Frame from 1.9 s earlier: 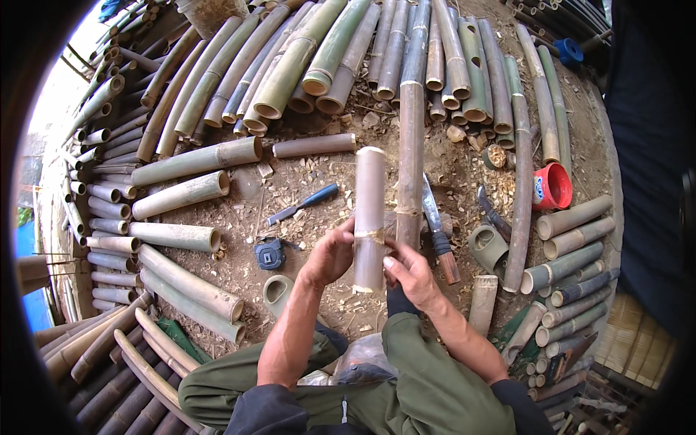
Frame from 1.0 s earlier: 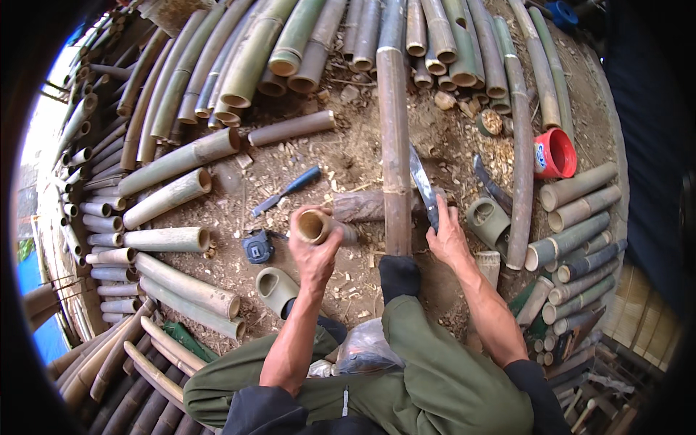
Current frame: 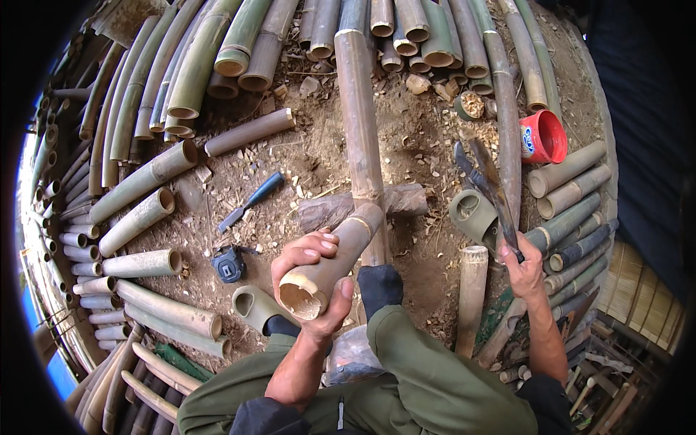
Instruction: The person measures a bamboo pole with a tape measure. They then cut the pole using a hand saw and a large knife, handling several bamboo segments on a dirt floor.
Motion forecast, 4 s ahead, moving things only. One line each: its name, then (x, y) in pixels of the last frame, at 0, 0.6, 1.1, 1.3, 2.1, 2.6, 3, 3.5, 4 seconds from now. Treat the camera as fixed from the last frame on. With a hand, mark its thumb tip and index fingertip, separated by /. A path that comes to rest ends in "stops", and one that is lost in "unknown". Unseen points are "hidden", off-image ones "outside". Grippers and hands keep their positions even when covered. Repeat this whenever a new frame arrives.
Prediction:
short brown bamboo segment with a node: (335, 257) (338, 254) (335, 251) (336, 251) (227, 189) stops
large knife with wooden handle: (501, 207) (479, 229) (451, 242) (449, 232) (277, 158) (310, 193) (308, 201) stops
thick pale bamboo mallet: (471, 301) (471, 301) (471, 301) (471, 301) (471, 299) (486, 282) (530, 199) (578, 114) (596, 140)
left hand: (350, 279)/(309, 251) (357, 276)/(316, 246) (354, 268)/(309, 242) (354, 267)/(312, 242) (298, 215)/(291, 206) (286, 201)/(253, 201) (287, 208)/(253, 209) (286, 205)/(259, 209) (290, 206)/(265, 210)
right hand: (506, 247)/(502, 233) (503, 247)/(499, 232) (469, 250)/(459, 233) (469, 239)/(463, 225) (465, 309)/(497, 292) (468, 332)/(491, 296) (510, 282)/(523, 221) (525, 156)/(562, 91) (574, 127)/(591, 84)

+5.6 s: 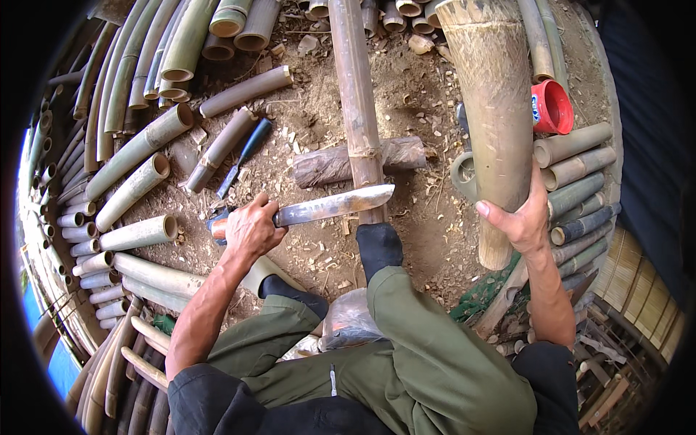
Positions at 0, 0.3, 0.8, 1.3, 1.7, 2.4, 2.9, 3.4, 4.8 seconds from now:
large knife with wooden handle: (307, 211) (304, 209) (304, 203) (302, 197) (300, 196) (300, 188) (302, 183) (304, 178) (306, 146)
thick pale bamboo mallet: (498, 130) (488, 129) (400, 268) (440, 192) (435, 209) (442, 202) (389, 314) (419, 276) (490, 103)
left hand: (280, 227)/(272, 216) (276, 225)/(268, 213) (273, 214)/(268, 210) (271, 206)/(266, 202) (266, 210)/(263, 205) (265, 204)/(261, 202) (269, 195)/(264, 189) (289, 185)/(267, 173) (283, 153)/(254, 157)
right hand: (483, 205)/(507, 142) (478, 206)/(503, 138) (436, 227)/(419, 211) (455, 221)/(431, 191) (460, 233)/(436, 197) (458, 241)/(438, 199) (434, 263)/(417, 249) (459, 304)/(461, 253) (438, 155)/(478, 99)

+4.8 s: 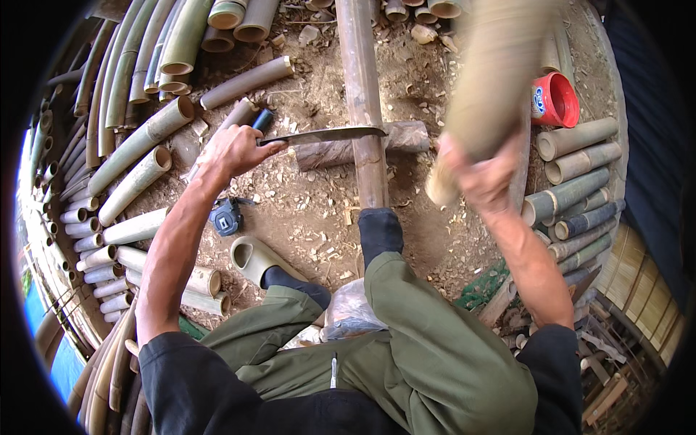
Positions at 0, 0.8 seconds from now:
large knife with wooden handle: (304, 137) (297, 185)
thick pale bamboo mallet: (489, 92) (469, 82)
left hand: (281, 145)/(253, 150) (273, 189)/(258, 178)
right hand: (437, 146)/(477, 89) (448, 134)/(492, 64)

